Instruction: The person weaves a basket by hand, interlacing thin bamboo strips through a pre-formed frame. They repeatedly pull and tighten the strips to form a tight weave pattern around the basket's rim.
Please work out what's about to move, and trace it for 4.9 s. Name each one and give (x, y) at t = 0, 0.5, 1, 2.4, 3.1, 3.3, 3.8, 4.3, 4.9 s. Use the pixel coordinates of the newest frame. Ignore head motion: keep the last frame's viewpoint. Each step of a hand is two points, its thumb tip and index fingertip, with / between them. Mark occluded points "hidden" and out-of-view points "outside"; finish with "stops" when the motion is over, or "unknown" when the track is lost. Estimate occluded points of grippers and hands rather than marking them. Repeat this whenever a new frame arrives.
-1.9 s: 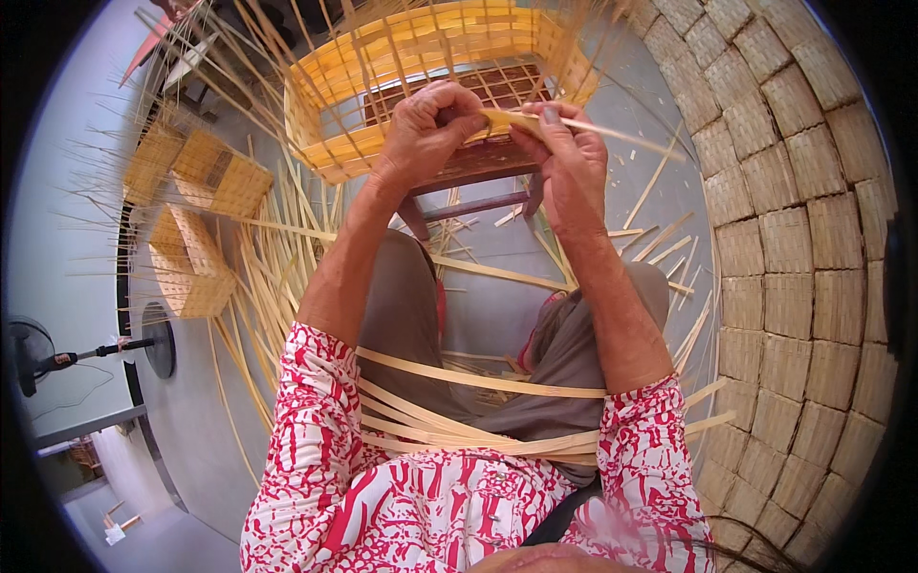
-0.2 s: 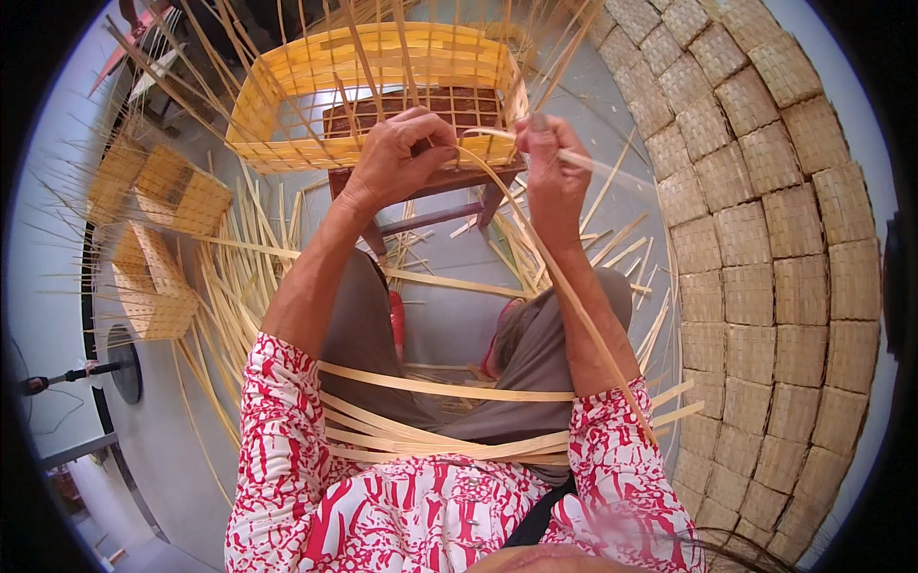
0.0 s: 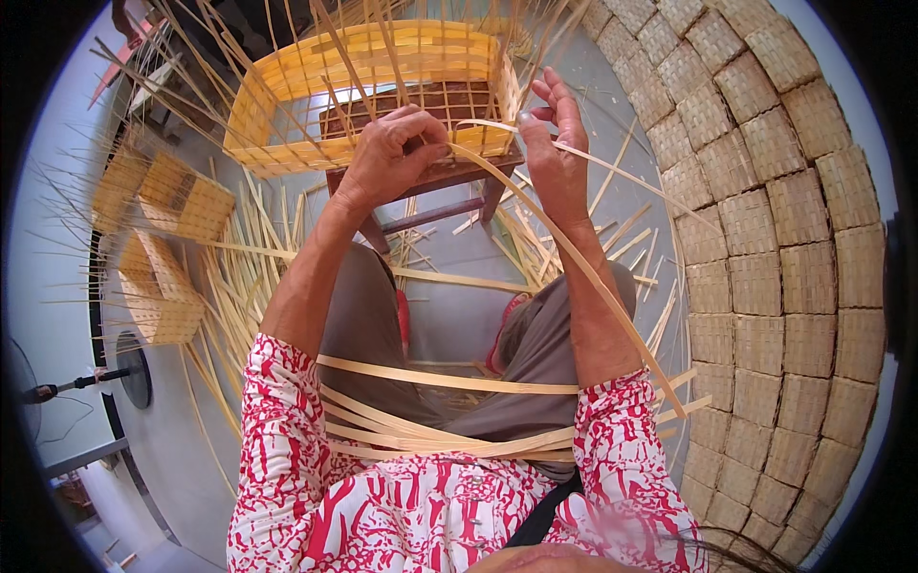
yellow woven bamboo basket: (376, 95) (372, 97) (388, 119) (436, 195) (399, 129) (397, 104) (389, 75) (391, 85) (407, 86)
thin bamboo strip: (571, 251) (528, 115) (519, 155) (469, 192) (470, 151) (474, 113) (445, 152) (501, 228) (526, 194)
left hand: (442, 148)/(438, 140) (443, 113)/(446, 110) (370, 140)/(363, 134) (422, 199)/(433, 190) (388, 186)/(380, 178) (376, 172)/(370, 168) (389, 167)/(383, 165) (392, 170)/(387, 166) (399, 173)/(394, 166)
right hand: (526, 112)/(539, 80) (560, 116)/(545, 117) (480, 151)/(483, 142) (450, 191)/(491, 179) (452, 155)/(456, 145) (474, 149)/(464, 143) (417, 157)/(404, 135) (456, 129)/(456, 112) (525, 91)/(512, 86)

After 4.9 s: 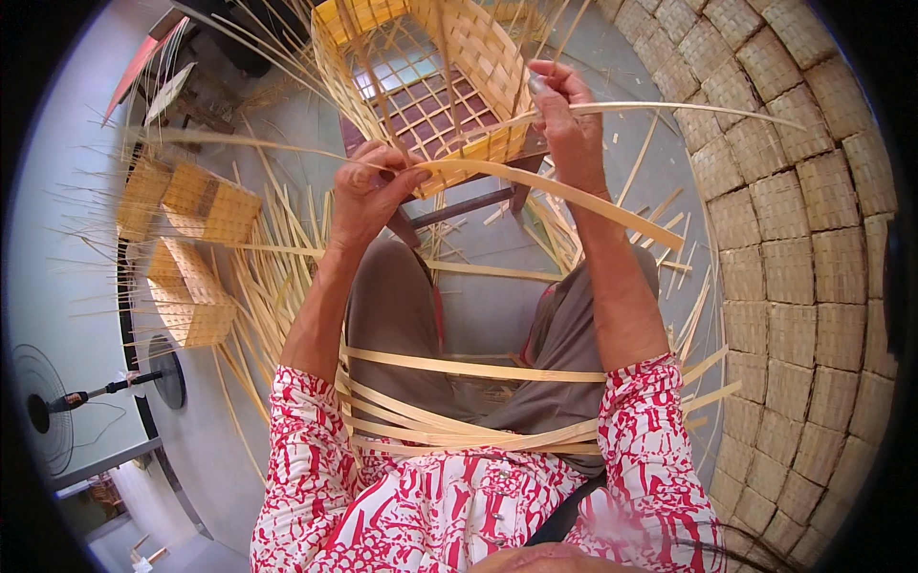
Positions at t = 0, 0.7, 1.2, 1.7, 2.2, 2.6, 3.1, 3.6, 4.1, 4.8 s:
yellow woven bamboo basket: (422, 83) (420, 93) (416, 130) (415, 138) (425, 89) (422, 73) (423, 145) (407, 168) (406, 114) (425, 90)
thin bamboo strip: (552, 186) (476, 119) (432, 142) (431, 167) (442, 180) (437, 171) (447, 188) (427, 190) (440, 132) (432, 159)
left hand: (422, 171)/(416, 164) (418, 153)/(407, 154) (350, 159)/(347, 157) (367, 178)/(358, 148) (422, 189)/(428, 180) (427, 181)/(429, 172) (427, 197)/(431, 188) (409, 209)/(409, 191) (386, 162)/(383, 152) (400, 164)/(395, 157)
right hand: (542, 81)/(530, 76) (528, 113)/(552, 64) (519, 136)/(510, 129) (484, 170)/(469, 165) (467, 193)/(451, 187) (453, 184)/(454, 181) (454, 184)/(480, 176) (438, 185)/(471, 171) (457, 175)/(454, 173) (433, 147)/(423, 131)

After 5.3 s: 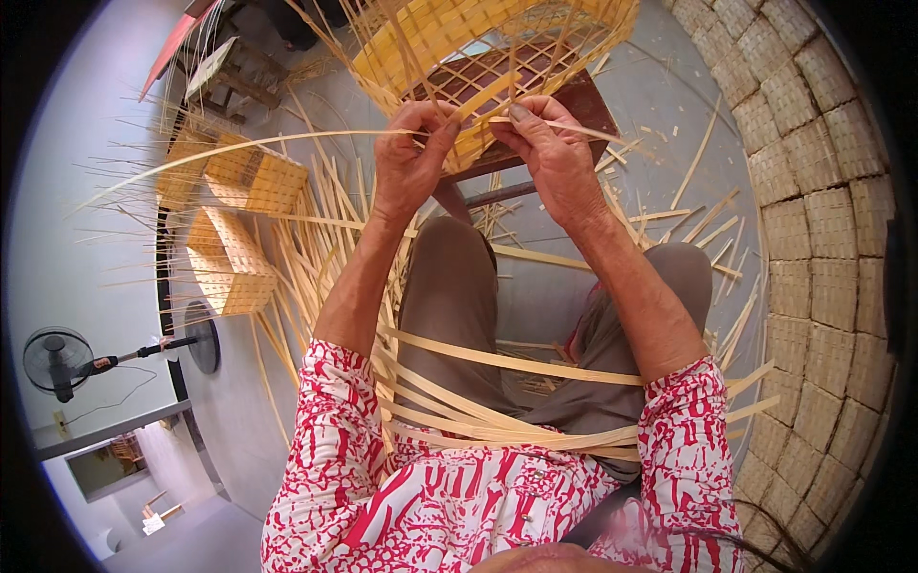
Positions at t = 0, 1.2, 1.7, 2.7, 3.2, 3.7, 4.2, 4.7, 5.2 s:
yellow woven bamboo basket: (488, 60) (464, 111) (480, 122) (523, 121) (541, 124) (502, 119) stops
thin bamboo strip: (485, 97) (442, 145) (473, 124) hidden hidden hidden hidden hidden hidden
thin bamboo strip: hidden (485, 425) (485, 425) (485, 425) (485, 425) (485, 425) (454, 376) (521, 326) (551, 203)
left hand: (460, 125)/(454, 121) (339, 157)/(318, 142) (407, 139)/(413, 123) (436, 131)/(430, 130) (439, 129)/(432, 128) (348, 293)/(346, 282) (384, 376)/(379, 364) (352, 322)/(346, 317) (563, 228)/(546, 221)
right hand: (512, 111)/(507, 112) (558, 136)/(567, 123) (551, 110)/(547, 95) (524, 116)/(535, 115) (531, 117)/(536, 113) (563, 232)/(555, 228) (508, 385)/(501, 371) (715, 354)/(709, 357) (703, 280)/(693, 277)

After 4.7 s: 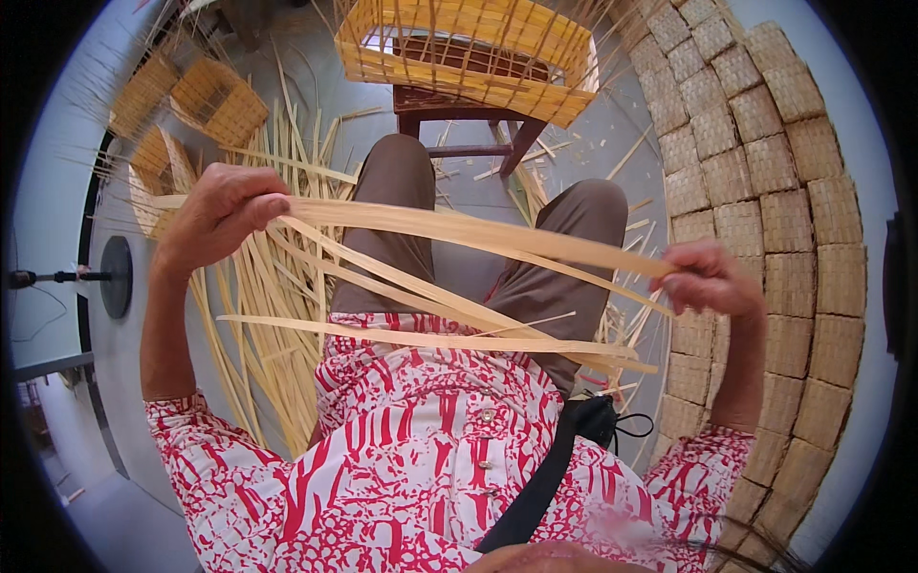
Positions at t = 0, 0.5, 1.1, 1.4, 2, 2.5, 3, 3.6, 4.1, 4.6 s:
yellow woven bamboo basket: (468, 54) (468, 54) (468, 54) (495, 43) (494, 47) (469, 43) (461, 45) (457, 37) (453, 36) (480, 57)
thin bamboo strip: (473, 229) (498, 148) (532, 160) (551, 164) (602, 167) (596, 171) (662, 152) (575, 40) (583, 86) (541, 79)
left hand: (285, 204)/(275, 206) (513, 162)/(496, 154) (519, 22)/(505, 2) (599, 26)/(585, 16) (604, 55)/(585, 62) (625, 66)/(615, 35) (613, 72)/(612, 64) (578, 79)/(590, 75) (590, 25)/(585, 16) (436, 48)/(434, 27)
right hand: (663, 280)/(654, 289) (638, 233)/(626, 233) (641, 210)/(634, 209) (652, 216)/(645, 217) (672, 241)/(664, 244) (672, 250)/(663, 250) (705, 250)/(695, 249) (670, 114)/(658, 111) (649, 131)/(638, 125) (643, 144)/(628, 132)

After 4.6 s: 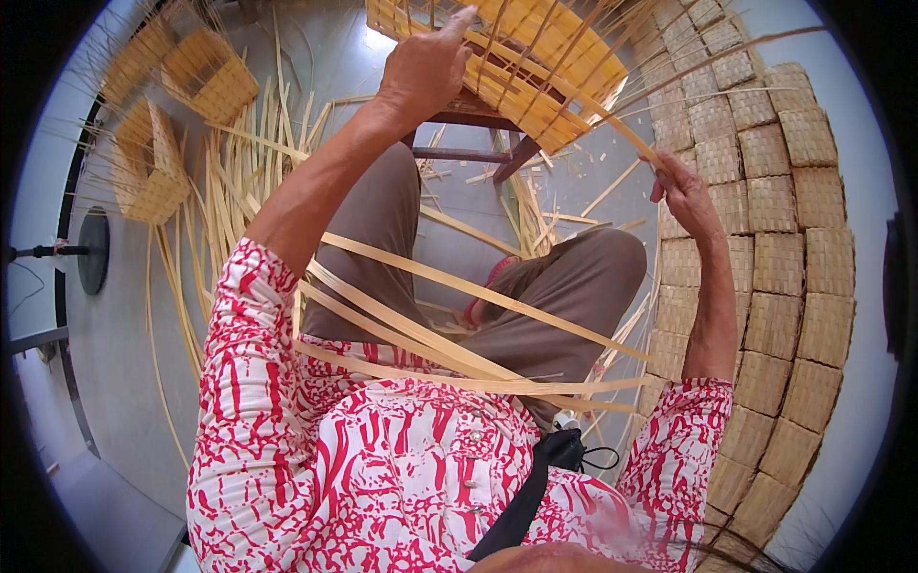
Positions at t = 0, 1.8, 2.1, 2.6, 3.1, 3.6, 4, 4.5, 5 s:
yellow woven bamboo basket: (509, 57) (548, 86) (536, 76) (551, 69) (562, 115) (574, 124) (548, 43) (550, 21) (561, 19)
thin bamboo strip: (574, 93) (554, 93) (553, 92) (586, 125) (575, 141) (575, 131) (620, 99) (669, 169) (658, 224)
left hand: (470, 43)/(472, 20) (483, 42)/(480, 42) (494, 80)/(505, 70) (571, 117)/(578, 107) (546, 131)/(559, 127) (547, 128)/(560, 112) (518, 81)/(519, 74) (532, 78)/(527, 75) (532, 80)/(529, 76)
right hand: (661, 173)/(647, 159) (621, 142)/(613, 129) (622, 141)/(614, 129) (592, 135)/(586, 124) (594, 145)/(608, 152) (586, 131)/(614, 146) (613, 115)/(605, 105) (654, 90)/(632, 79) (600, 99)/(594, 55)

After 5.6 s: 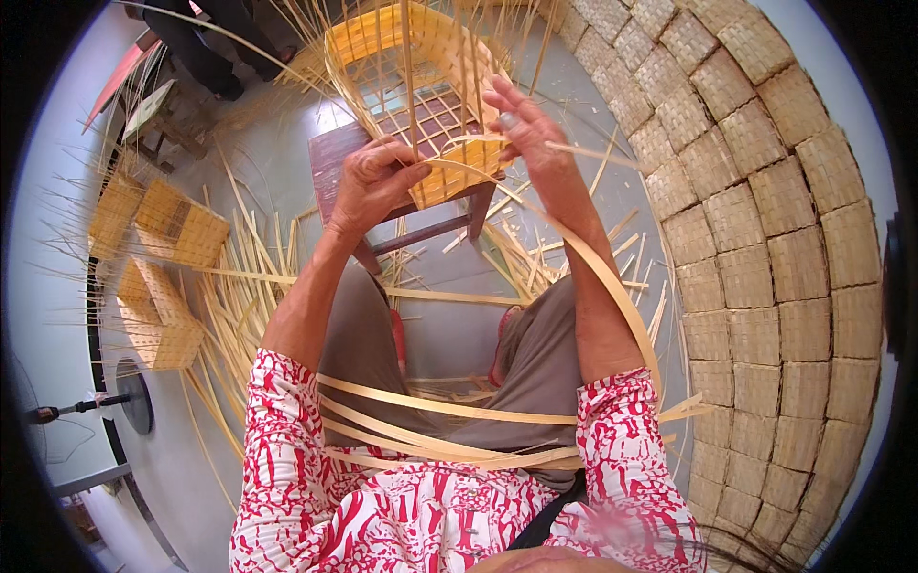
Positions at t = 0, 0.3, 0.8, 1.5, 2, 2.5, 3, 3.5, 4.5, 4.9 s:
yellow woven bamboo basket: (416, 100) (427, 97) (438, 100) (442, 110) (437, 129) (426, 125) (427, 125) (421, 137) (432, 164) (437, 105)
thin bamboo strip: (588, 255) (586, 253) (597, 231) (533, 123) (508, 150) (480, 157) (461, 165) (460, 163) (572, 164) (563, 104)
left hand: (424, 169)/(420, 165) (424, 171)/(420, 166) (434, 167)/(430, 156) (425, 150)/(417, 150) (382, 146)/(379, 144) (398, 163)/(395, 151) (420, 157)/(417, 152) (448, 164)/(451, 146) (428, 198)/(431, 177) (397, 159)/(394, 155)
right hand: (502, 116)/(490, 90) (537, 104)/(532, 108) (576, 91)/(561, 91) (605, 118)/(602, 101) (522, 152)/(517, 151) (483, 161)/(486, 164) (469, 171)/(465, 170) (462, 173)/(465, 169) (447, 181)/(487, 172) (486, 151)/(481, 139)

